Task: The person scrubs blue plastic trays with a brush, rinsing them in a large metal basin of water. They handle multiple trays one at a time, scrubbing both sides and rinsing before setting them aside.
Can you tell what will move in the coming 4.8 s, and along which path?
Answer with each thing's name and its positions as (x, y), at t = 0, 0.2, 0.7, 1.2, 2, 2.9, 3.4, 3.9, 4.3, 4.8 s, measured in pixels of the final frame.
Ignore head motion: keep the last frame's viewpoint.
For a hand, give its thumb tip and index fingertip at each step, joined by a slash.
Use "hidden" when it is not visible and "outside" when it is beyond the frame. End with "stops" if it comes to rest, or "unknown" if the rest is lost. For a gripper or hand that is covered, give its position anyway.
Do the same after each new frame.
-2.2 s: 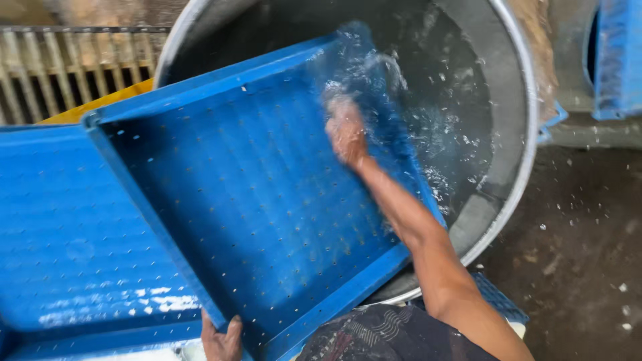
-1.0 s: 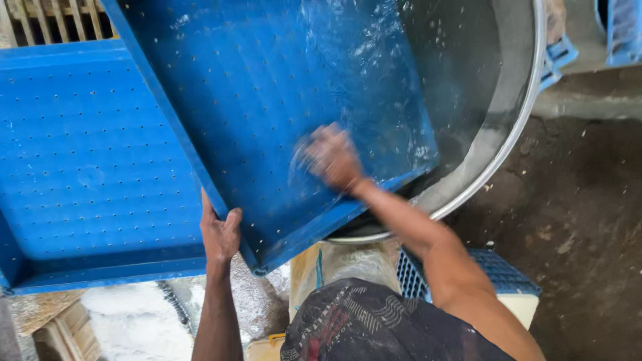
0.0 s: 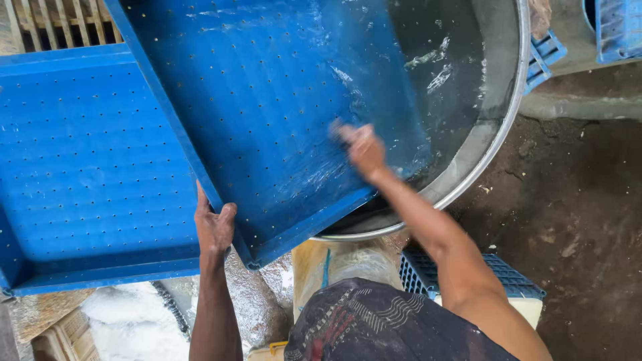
blue perforated plastic tray: (273, 95) (263, 99) (286, 100) (289, 110) (287, 112) (303, 88) (300, 95) (266, 91) (245, 89) (248, 134)
gray steel wool scrubber: (340, 131) (381, 91) (270, 192) (284, 197) (359, 180) (459, 191) (532, 175) (465, 145) (418, 103) (353, 112)
left hand: (229, 203)/(204, 173) (230, 203)/(210, 172) (219, 183)/(202, 164) (231, 184)/(207, 156) (225, 177)/(201, 153) (350, 191)/(352, 183) (356, 164)/(355, 141) unknown
right hand: (337, 128)/(327, 119) (374, 70)/(386, 71) (287, 189)/(284, 172) (299, 202)/(285, 192) (364, 183)/(356, 170) (465, 187)/(465, 173) (539, 179)/(546, 166) (475, 140)/(477, 129) (423, 106)/(421, 86) (345, 124)/(344, 114)

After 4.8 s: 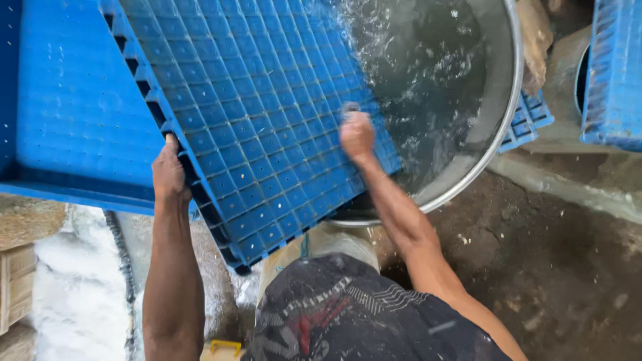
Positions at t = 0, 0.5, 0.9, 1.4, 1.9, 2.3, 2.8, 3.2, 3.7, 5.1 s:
blue perforated plastic tray: (251, 105) (235, 113) (243, 107) (249, 106) (280, 112) (282, 98) (291, 103) (306, 118) (300, 126) (297, 116)
gray steel wool scrubber: (350, 112) (307, 133) (406, 139) (364, 155) (236, 224) (247, 225) (144, 34) (183, 12) (368, 3) (329, 65)
left hand: (162, 133)/(184, 131) (152, 139)/(172, 135) (159, 144)/(179, 138) (168, 136)/(188, 130) (176, 123)/(194, 122) (190, 122)/(212, 119) (203, 126)/(215, 121) (213, 143)/(227, 142) (211, 155)/(226, 156) (216, 149)/(232, 153)
right hand: (340, 121)/(342, 113) (306, 142)/(310, 141) (384, 133)/(389, 134) (379, 134)/(392, 126) (242, 209)/(244, 198) (227, 220)/(235, 203) (131, 46)/(142, 31) (186, 17)/(197, 15) outside (321, 69)/(322, 73)

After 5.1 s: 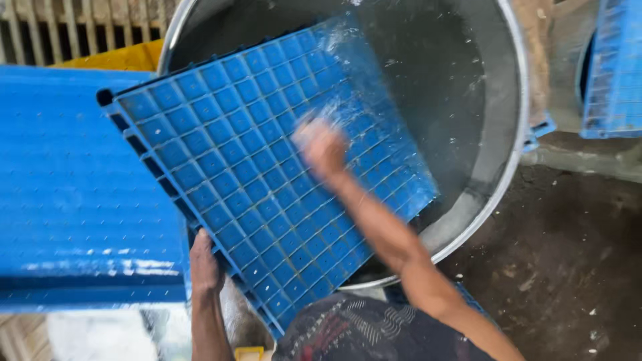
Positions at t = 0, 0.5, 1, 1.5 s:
gray steel wool scrubber: (309, 124) (391, 104) (252, 56) (431, 144)
right hand: (301, 132)/(302, 133) (374, 103)/(382, 106) (256, 52)/(259, 55) (426, 118)/(439, 119)

